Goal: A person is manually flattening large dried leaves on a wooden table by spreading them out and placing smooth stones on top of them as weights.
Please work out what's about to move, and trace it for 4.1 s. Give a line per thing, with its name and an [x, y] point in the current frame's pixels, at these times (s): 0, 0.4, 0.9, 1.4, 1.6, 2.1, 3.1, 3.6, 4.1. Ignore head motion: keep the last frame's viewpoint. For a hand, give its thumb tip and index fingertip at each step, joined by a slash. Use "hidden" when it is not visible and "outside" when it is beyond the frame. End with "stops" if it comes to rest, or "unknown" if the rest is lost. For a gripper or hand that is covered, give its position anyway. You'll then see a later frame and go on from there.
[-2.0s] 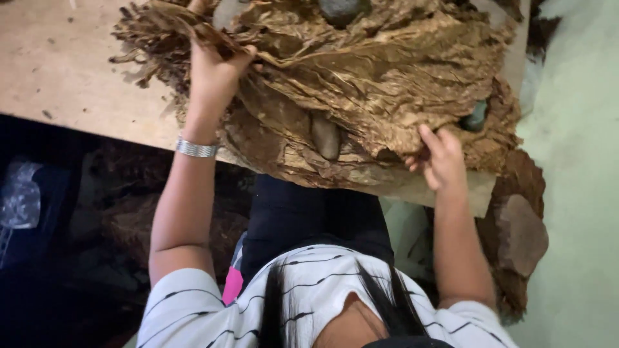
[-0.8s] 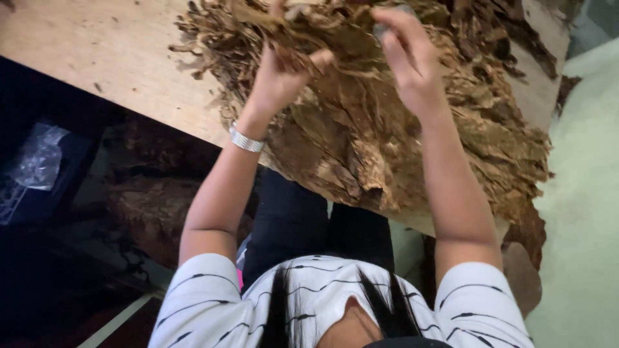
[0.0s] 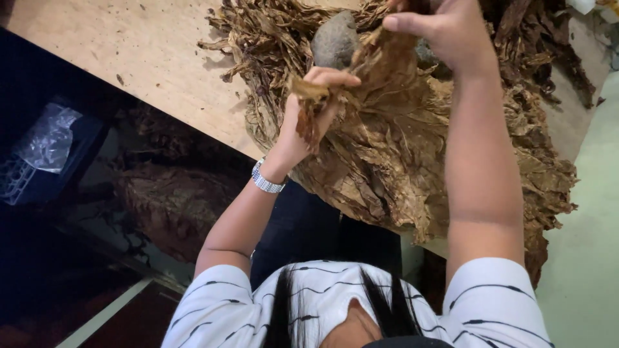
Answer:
large smooth gray stone: [335, 41] [335, 41] [331, 42] [440, 17] [466, 29] [330, 42] [337, 60] stops
large golden-brown dried leaf: [397, 121] [395, 118] [405, 138] [412, 135] [415, 115] [427, 128] [429, 121] [428, 128] [432, 127]
left hand: [338, 93]/[353, 82] [336, 86]/[342, 65] [339, 91]/[344, 80] [348, 74]/[366, 48] [345, 42]/[350, 35] [293, 46]/outside unknown
right hand: [383, 23]/[396, 9] [373, 22]/[378, 19] [313, 70]/[319, 15] outside/[458, 4] [500, 20]/outside [311, 62]/[338, 3] [405, 34]/[405, 31] [377, 23]/[392, 1] [450, 26]/[457, 28]

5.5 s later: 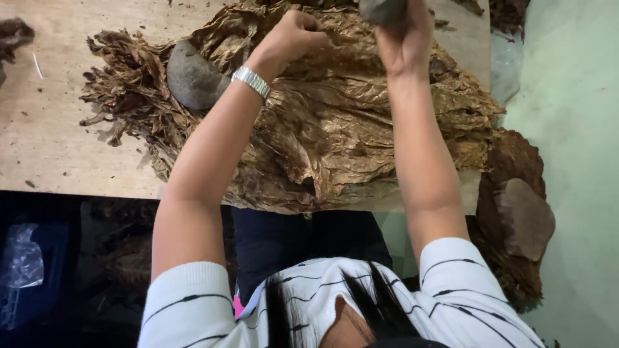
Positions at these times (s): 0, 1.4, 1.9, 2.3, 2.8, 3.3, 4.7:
round dark speckled stone: [383, 9] hidden hidden hidden hidden hidden [310, 15]
small tan oval stone: hidden hidden hidden [306, 148] [301, 142] [368, 201] [335, 146]
large golden-brown dried leaf: [348, 102] [332, 102] [348, 115] [354, 112] [357, 108] [349, 100] [364, 68]
left hand: [330, 42]/[321, 48] [325, 162]/[334, 118] [298, 177]/[317, 140] [311, 105]/[315, 97] [320, 152]/[317, 126] [317, 171]/[323, 167] [437, 80]/[433, 81]

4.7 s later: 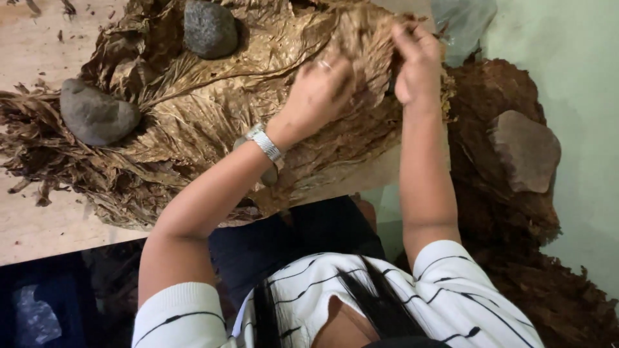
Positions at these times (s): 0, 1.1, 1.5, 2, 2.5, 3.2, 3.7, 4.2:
small blue-green stone: hidden hidden hidden [415, 70] [363, 52] [362, 59] [362, 59] [356, 55]
left hand: [351, 75]/[348, 76] [355, 119]/[364, 70] [355, 121]/[359, 63] [351, 136]/[353, 64] [349, 138]/[350, 61] [347, 140]/[349, 66] [339, 139]/[338, 67] [344, 131]/[341, 61]
right hand: [398, 29]/[399, 23] [453, 55]/[460, 41] [401, 82]/[404, 72] [412, 84]/[420, 62] [357, 65]/[367, 35] [337, 1]/outside outside [347, 73]/[345, 41]

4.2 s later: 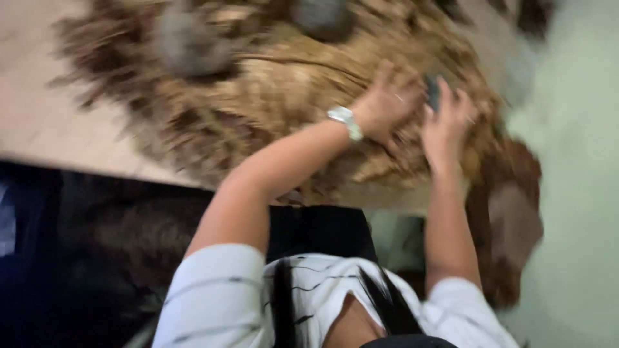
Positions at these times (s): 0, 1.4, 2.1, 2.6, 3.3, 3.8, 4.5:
small blue-green stone: [433, 94] [444, 61] [441, 107] [445, 105] [454, 109] stops
left hand: [397, 157]/[424, 94] [404, 164]/[436, 114] [420, 157]/[451, 98] [313, 177]/[326, 106] [315, 170]/[317, 94] [316, 170]/[318, 95] [320, 120]/[316, 78]
right hand: [427, 107]/[441, 79] [444, 73]/[462, 48] [434, 112]/[457, 93] [432, 117]/[460, 94] outside outside [327, 173]/[323, 165]

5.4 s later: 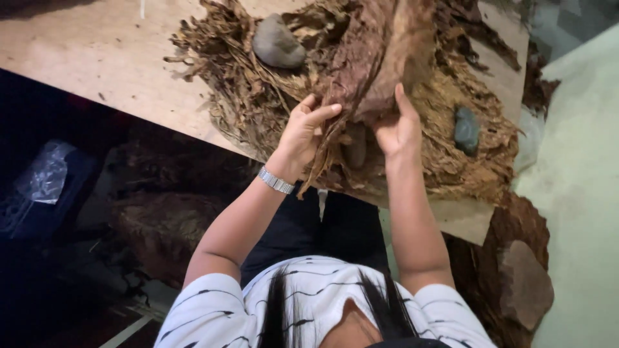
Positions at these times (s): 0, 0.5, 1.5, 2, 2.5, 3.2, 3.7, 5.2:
large smooth gray stone: [277, 43] [277, 43] [277, 43] [277, 43] [277, 43] [277, 43] [278, 35] [275, 30]
large brown dried leaf: [382, 53] [389, 58] [407, 46] [440, 97] [407, 108] [396, 93] [411, 106] [376, 91]
left hand: [339, 112]/[331, 96] [317, 115]/[313, 65] [311, 27]/[320, 33] [328, 78]/[335, 85] [334, 112]/[334, 111] [324, 114]/[325, 114] [321, 119]/[333, 113] [276, 74]/[273, 71]
right hand: [402, 83]/[387, 81] [413, 123]/[432, 101] [509, 66]/[494, 50] [475, 156]/[463, 147] [372, 64]/[364, 55] [311, 22]/[307, 17] [261, 57]/[265, 21] [272, 56]/[275, 14]

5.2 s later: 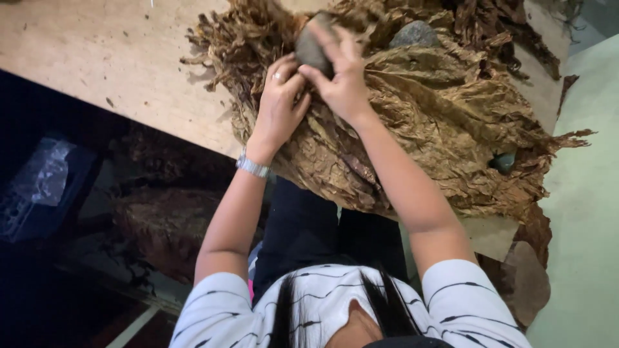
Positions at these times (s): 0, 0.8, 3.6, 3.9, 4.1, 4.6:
large smooth gray stone: [316, 46] [349, 61] stops
large brown dried leaf: [421, 116] [446, 132] hidden [440, 110] [450, 117] [460, 129]
left hand: [307, 88]/[304, 85] [353, 68]/[364, 58] unknown
right hand: [302, 67]/[312, 22] [314, 168]/[333, 125] unknown

